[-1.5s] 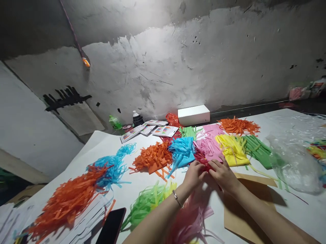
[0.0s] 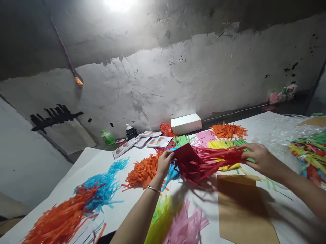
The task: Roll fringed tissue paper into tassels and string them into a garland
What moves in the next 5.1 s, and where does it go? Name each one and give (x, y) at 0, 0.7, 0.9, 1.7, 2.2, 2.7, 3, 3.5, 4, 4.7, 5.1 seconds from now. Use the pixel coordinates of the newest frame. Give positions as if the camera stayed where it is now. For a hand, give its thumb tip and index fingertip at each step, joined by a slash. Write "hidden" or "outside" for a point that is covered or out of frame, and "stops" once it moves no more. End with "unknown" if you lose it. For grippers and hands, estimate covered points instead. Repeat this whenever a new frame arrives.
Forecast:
stack of red fringed tissue paper: (187, 161) (189, 151) (194, 160) stops
red fringed tissue sheet: (224, 157) (285, 184) (292, 204) outside outside outside outside outside outside outside outside
left hand: (174, 152)/(174, 151) (188, 145)/(184, 141) (238, 214)/(227, 177) outside outside outside outside outside outside outside outside
right hand: (241, 157)/(241, 160) (308, 192)/(302, 190) (305, 229)/(287, 226) outside outside outside outside outside outside outside outside

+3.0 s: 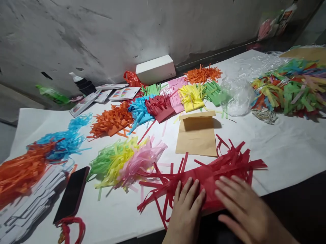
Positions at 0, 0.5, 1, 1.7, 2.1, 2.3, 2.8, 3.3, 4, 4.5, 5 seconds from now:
red fringed tissue sheet: (208, 183) (204, 184) (205, 183) (202, 177) (201, 174) (199, 175) (200, 174) (201, 177) (196, 174) (200, 172) (200, 174)
left hand: (196, 203)/(206, 191) (202, 208)/(201, 203) (194, 203)/(201, 203) (187, 176)/(186, 182) (185, 175)/(185, 180) (185, 175)/(186, 179) (193, 185)/(197, 184) (188, 186)/(191, 189) (183, 176)/(184, 183) (194, 180)/(196, 183) (190, 181)/(192, 185)
right hand: (231, 203)/(221, 190) (222, 195)/(211, 198) (221, 191)/(211, 193) (211, 168)/(216, 178) (212, 165)/(211, 167) (213, 182)/(203, 179) (209, 185)/(201, 183) (216, 179)/(211, 182) (208, 169)/(204, 170) (207, 179)/(202, 180) (214, 172)/(212, 176)

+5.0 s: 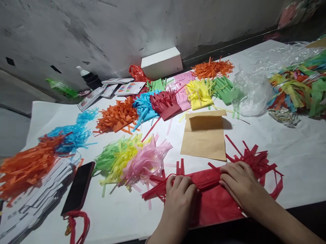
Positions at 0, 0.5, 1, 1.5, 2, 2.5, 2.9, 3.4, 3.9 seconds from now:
red fringed tissue sheet: (207, 178) (204, 178) (204, 177) (205, 178) (207, 177) (206, 175) (235, 165) (267, 193) outside
red fringed tissue sheet: (215, 207) (215, 207) (215, 207) (215, 207) (215, 207) (229, 216) (223, 196) (215, 183) outside
left hand: (196, 186)/(197, 190) (191, 183)/(193, 186) (198, 187)/(202, 190) (195, 185)/(198, 190) (202, 186)/(203, 192) (214, 203)/(218, 200) (210, 204)/(211, 177) (209, 196)/(203, 169) outside
right hand: (223, 178)/(220, 182) (220, 175)/(215, 177) (213, 183)/(209, 190) (220, 177)/(217, 182) (220, 178)/(215, 185) (216, 175)/(211, 180) (247, 155)/(242, 155) unknown

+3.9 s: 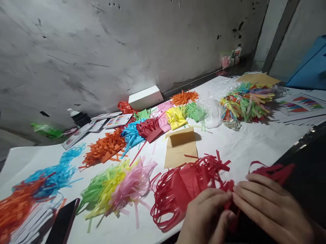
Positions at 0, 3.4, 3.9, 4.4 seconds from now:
thin twist tie: hidden (206, 133) (211, 123) (210, 180)
left hand: (235, 217)/(235, 198) (213, 125)/(211, 125) (213, 119)/(208, 125) (206, 180)/(206, 178)

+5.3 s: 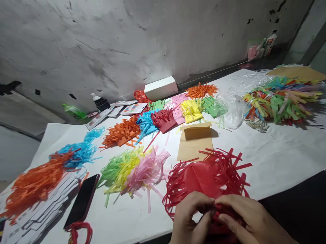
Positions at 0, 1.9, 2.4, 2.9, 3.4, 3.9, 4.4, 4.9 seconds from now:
red fringed tissue sheet: (215, 211) (206, 218) (203, 212) (140, 169) (153, 167) (142, 165) stops
red fringed tissue sheet: (201, 182) (201, 182) (201, 182) (198, 184) (195, 187) (201, 186) (206, 195) (198, 193)
left hand: (212, 211)/(217, 206) (203, 220)/(209, 216) (206, 224)/(205, 219) (109, 189)/(113, 186) (151, 186)/(156, 175) (203, 220)/(201, 195) (199, 215)/(203, 212) (185, 197)/(186, 204)

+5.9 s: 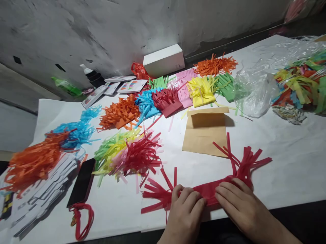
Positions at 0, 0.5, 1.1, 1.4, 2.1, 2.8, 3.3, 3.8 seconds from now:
red fringed tissue sheet: (209, 192) (209, 191) (207, 194) (208, 196) (204, 195) (211, 197) (210, 197) (221, 224)
left hand: (201, 201)/(207, 202) (191, 187)/(192, 197) (200, 196)/(202, 196) (197, 197)/(198, 204) (193, 193)/(196, 195) (195, 199)/(201, 204) (200, 197)/(208, 201) (223, 232)/(224, 236)
right hand: (227, 202)/(214, 197) (223, 179)/(225, 189) (216, 196)/(210, 199) (226, 195)/(217, 198) (220, 195)/(212, 200) (229, 190)/(223, 196) (223, 199)/(212, 198) (245, 240)/(221, 225)

